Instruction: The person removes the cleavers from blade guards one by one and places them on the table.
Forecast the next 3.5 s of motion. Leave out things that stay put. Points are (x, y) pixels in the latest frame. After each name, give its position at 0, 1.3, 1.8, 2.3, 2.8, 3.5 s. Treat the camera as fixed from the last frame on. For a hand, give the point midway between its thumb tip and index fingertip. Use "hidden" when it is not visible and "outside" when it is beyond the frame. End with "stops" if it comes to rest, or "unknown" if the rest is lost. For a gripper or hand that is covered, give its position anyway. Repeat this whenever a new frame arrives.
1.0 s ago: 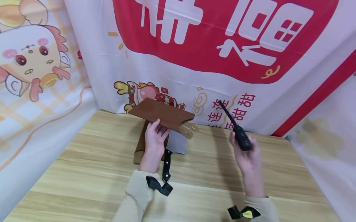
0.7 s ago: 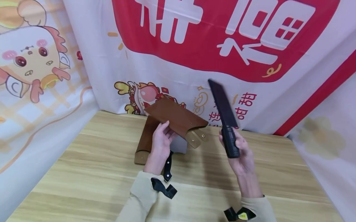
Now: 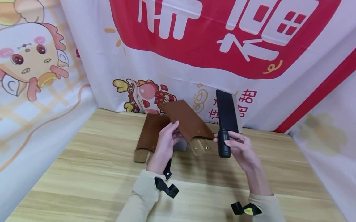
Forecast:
brown leather blade guard: (187, 122) (201, 137) (200, 142) stops
black-bladed cleaver: (226, 121) (234, 131) (232, 135) (232, 137) (230, 138) (227, 143)
left hand: (177, 121) (185, 133) (185, 136) (189, 136) (192, 141) (190, 143)
right hand: (220, 137) (229, 147) (229, 149) (228, 150) (227, 150) (223, 155)

